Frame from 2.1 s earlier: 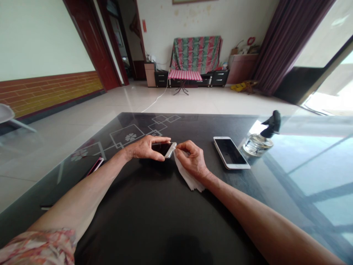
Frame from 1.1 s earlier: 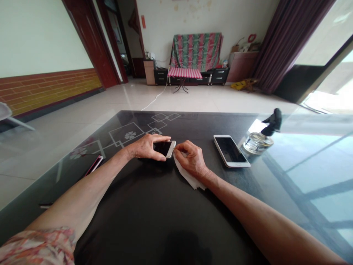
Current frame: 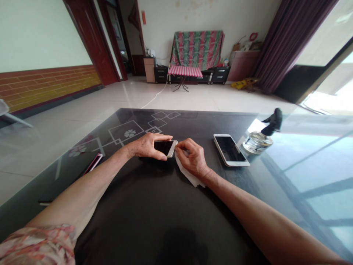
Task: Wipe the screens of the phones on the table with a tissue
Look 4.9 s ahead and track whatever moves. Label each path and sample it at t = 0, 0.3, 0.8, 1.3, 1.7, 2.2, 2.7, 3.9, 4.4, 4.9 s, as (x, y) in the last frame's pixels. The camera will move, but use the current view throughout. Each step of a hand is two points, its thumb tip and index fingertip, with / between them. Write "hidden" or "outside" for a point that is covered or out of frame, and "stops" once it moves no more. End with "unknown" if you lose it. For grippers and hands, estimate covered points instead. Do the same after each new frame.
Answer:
white smartphone: (163, 148) (163, 148) (165, 153) (163, 156) (158, 160) (158, 161) (158, 160) (164, 155) (162, 149) (224, 138)
white tissue: (188, 173) (188, 173) (190, 166) (188, 165) (190, 182) (194, 195) (180, 205) (174, 190) stops
left hand: (164, 159)/(173, 138) (164, 159)/(173, 138) (168, 164)/(173, 143) (161, 168)/(162, 141) (152, 171)/(144, 150) (151, 174)/(145, 154) (154, 173)/(146, 153) (149, 173)/(158, 155) (159, 167)/(167, 156) (218, 151)/(223, 151)
right hand: (179, 148)/(177, 150) (179, 149)/(176, 150) (185, 141)/(183, 142) (183, 143)/(181, 144) (186, 161)/(186, 161) (190, 176)/(186, 172) (175, 174)/(172, 170) (155, 170)/(170, 153) (154, 157)/(162, 154) (219, 145)/(228, 134)

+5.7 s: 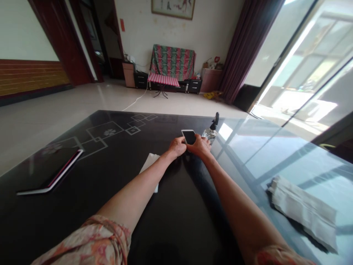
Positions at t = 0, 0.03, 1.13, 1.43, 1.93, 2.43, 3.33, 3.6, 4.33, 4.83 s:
white tissue: (150, 165) (150, 165) (150, 165) (150, 165) (150, 165) (149, 176) (160, 165) stops
dark smartphone with red edges: (51, 170) (51, 170) (55, 162) (53, 169) (98, 170) (141, 153) (148, 154) (151, 155) (148, 152) (147, 153)
left hand: (184, 147)/(189, 141) (184, 147)/(189, 141) (60, 174)/(45, 163) (58, 174)/(46, 160) (101, 174)/(95, 158) (145, 161)/(136, 151) (148, 165)/(142, 148) (154, 164)/(146, 150) (141, 163)/(139, 148) (141, 162)/(139, 150)
right hand: (188, 144)/(197, 135) (188, 145)/(197, 135) (65, 174)/(66, 164) (67, 177)/(64, 164) (106, 176)/(103, 157) (147, 165)/(154, 154) (166, 156)/(170, 147) stops

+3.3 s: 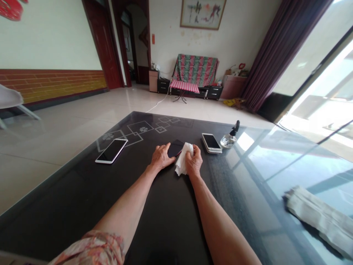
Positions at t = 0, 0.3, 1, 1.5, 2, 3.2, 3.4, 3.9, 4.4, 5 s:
white tissue: (183, 159) (184, 159) (184, 160) (185, 159) (185, 158) (188, 152) (189, 152) (193, 154) (180, 157) (179, 161)
dark smartphone with red edges: (174, 149) (177, 150) (173, 148) (173, 148) (172, 149) (170, 148) (171, 149) (173, 149) (169, 149) (167, 149)
left hand: (173, 157)/(169, 143) (179, 158)/(173, 145) (168, 155)/(166, 143) (168, 154)/(167, 145) (168, 155)/(164, 146) (165, 156)/(164, 144) (164, 156)/(164, 143) (162, 154)/(163, 141) (163, 154)/(163, 140) (160, 154)/(161, 139)
right hand: (190, 152)/(192, 146) (191, 152)/(192, 146) (190, 152)/(191, 147) (191, 153)/(191, 147) (191, 152)/(191, 147) (187, 143)/(186, 145) (189, 144)/(188, 146) (189, 143)/(187, 140) (176, 146)/(173, 144) (173, 147)/(172, 147)

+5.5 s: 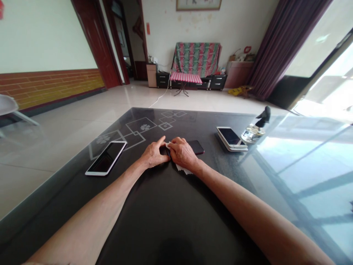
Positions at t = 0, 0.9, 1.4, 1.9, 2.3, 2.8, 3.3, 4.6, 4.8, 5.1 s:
white tissue: (181, 166) (183, 167) (197, 161) (201, 158) (201, 159) (201, 158) (194, 164) (184, 166) (186, 165) (182, 165)
dark smartphone with red edges: (186, 148) (186, 148) (181, 150) (180, 149) (180, 149) (180, 148) (179, 149) (185, 150) (181, 150) (186, 150)
right hand: (172, 149)/(167, 148) (173, 149)/(170, 148) (195, 143)/(193, 141) (195, 143)/(193, 140) (194, 143)/(191, 140) (194, 143)/(191, 140) (187, 143)/(184, 142) (172, 146)/(168, 148) (178, 145)/(176, 147) (171, 146)/(167, 147)

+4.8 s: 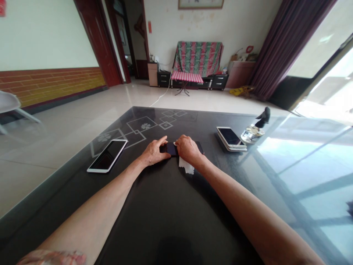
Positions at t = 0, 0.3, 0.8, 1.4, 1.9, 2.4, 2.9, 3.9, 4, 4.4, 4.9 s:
white tissue: (185, 163) (182, 164) (192, 164) (200, 161) (200, 161) (208, 158) (223, 168) (214, 164) (211, 159) (212, 167) (205, 161)
right hand: (178, 144)/(176, 146) (171, 145)/(167, 146) (186, 144)/(182, 145) (196, 142)/(193, 142) (196, 142)/(193, 142) (197, 143)/(193, 143) (206, 150)/(199, 152) (200, 147)/(195, 148) (199, 143)/(194, 145) (194, 152)/(189, 152) (191, 146)/(185, 147)

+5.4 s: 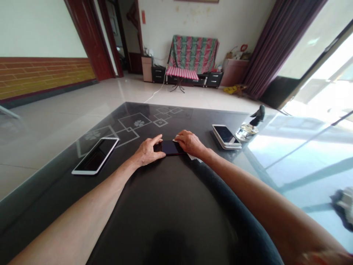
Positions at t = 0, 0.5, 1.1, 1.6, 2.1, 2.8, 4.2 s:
white tissue: (192, 156) (191, 164) (187, 168) (184, 166) (182, 165) (181, 161) (188, 160)
dark smartphone with red edges: (173, 148) (173, 148) (178, 146) (179, 147) (180, 146) (180, 147) (173, 146)
left hand: (164, 154)/(163, 135) (164, 153)/(162, 135) (163, 153)/(162, 135) (161, 153)/(163, 134) (157, 152)/(163, 135) (155, 151)/(163, 134) (163, 154)/(163, 135)
right hand: (179, 139)/(174, 140) (173, 148)/(167, 150) (168, 151)/(163, 153) (167, 149)/(162, 149) (166, 148)/(162, 149) (167, 143)/(163, 144) (175, 141)/(171, 142)

